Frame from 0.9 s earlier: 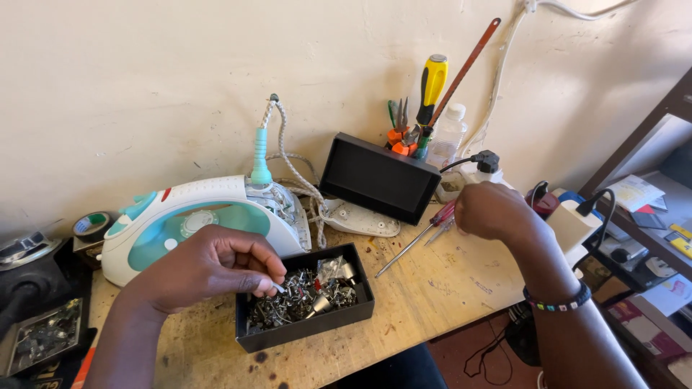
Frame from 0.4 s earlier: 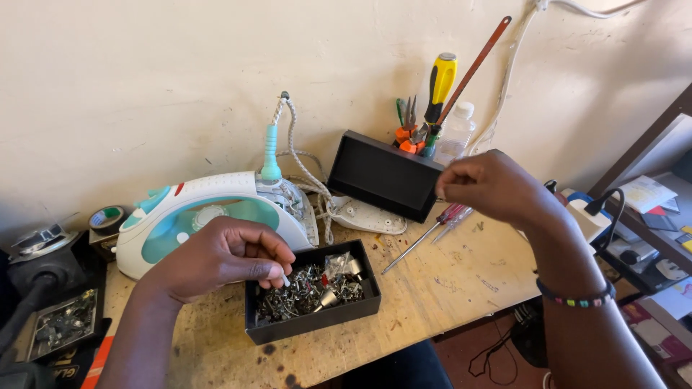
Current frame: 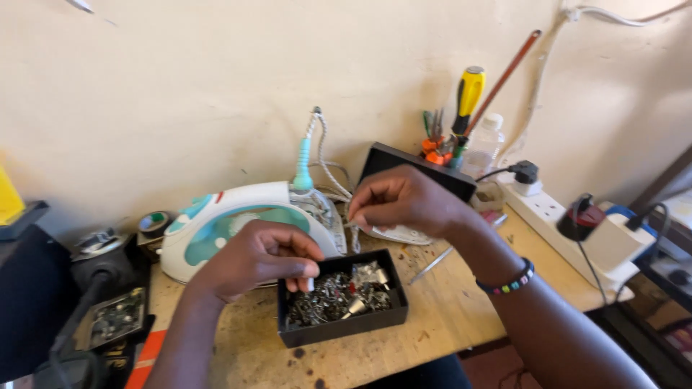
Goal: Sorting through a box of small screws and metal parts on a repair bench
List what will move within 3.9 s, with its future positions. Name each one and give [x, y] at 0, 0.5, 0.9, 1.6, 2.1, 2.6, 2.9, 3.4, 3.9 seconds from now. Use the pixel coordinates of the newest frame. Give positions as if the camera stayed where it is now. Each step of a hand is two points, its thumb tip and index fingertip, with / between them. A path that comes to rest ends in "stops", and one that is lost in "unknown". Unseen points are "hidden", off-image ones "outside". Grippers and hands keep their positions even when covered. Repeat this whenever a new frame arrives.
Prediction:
black phone box lid: [416, 175] [416, 175] [416, 175] [416, 175] [385, 219] [347, 278] [335, 297] [340, 302] [338, 311]
black box of screws and metal parts: [342, 298] [342, 298] [342, 298] [342, 298] [342, 298] [342, 298] [342, 298] [342, 298] [343, 338]
small white sleeve piece: [310, 284] [331, 271] [328, 279] hidden hidden hidden hidden hidden hidden
tiny metal part: [348, 224] [333, 250] [333, 257] hidden hidden hidden hidden hidden hidden
left hand: [316, 275]/[322, 261] [330, 260]/[334, 249] [331, 267]/[335, 254] [281, 240]/[275, 263] [258, 228]/[282, 265] [272, 256]/[281, 272] [279, 284]/[292, 268] [283, 311]/[293, 274] [275, 320]/[300, 279]
right hand: [356, 222]/[351, 216] [333, 248]/[330, 242] [336, 250]/[330, 244] [429, 205]/[436, 147] [435, 213]/[415, 193] [371, 318]/[350, 246] [364, 342]/[318, 277] [385, 328]/[357, 241] [380, 335]/[353, 256]

